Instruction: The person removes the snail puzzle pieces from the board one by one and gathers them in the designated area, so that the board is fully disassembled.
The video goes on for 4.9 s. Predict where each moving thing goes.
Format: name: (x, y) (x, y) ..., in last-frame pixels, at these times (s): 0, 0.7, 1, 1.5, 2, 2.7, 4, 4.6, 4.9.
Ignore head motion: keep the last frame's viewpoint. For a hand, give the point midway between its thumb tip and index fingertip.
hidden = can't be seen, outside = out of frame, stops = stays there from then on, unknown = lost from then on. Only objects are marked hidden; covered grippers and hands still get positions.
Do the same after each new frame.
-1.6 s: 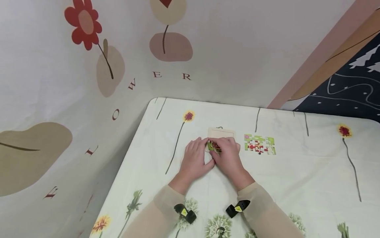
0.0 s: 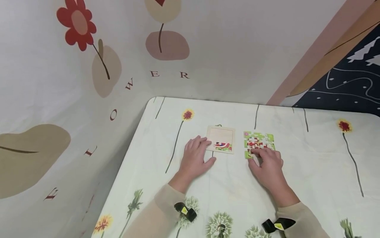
red and white edge puzzle piece: (220, 145) (220, 145) (220, 145) (220, 145) (220, 146) (220, 146) (261, 154) stops
right hand: (246, 156) (218, 146) (215, 146) (214, 146) (214, 146) (214, 146) (254, 156) (247, 153) (229, 150)

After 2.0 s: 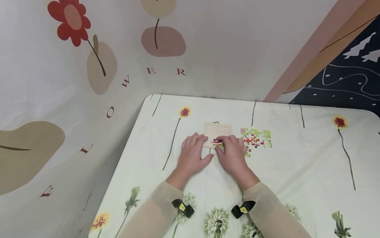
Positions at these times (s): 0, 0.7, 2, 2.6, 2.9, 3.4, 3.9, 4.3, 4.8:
red and white edge puzzle piece: (217, 143) (217, 143) (258, 151) stops
red and green corner puzzle piece: (225, 144) (225, 144) (225, 144) (225, 144) (225, 144) (225, 143) (228, 141) (258, 151) (269, 155)
right hand: (211, 143) (211, 144) (251, 153) (244, 150) (226, 147) (218, 144) (221, 142) (247, 151) (264, 157)

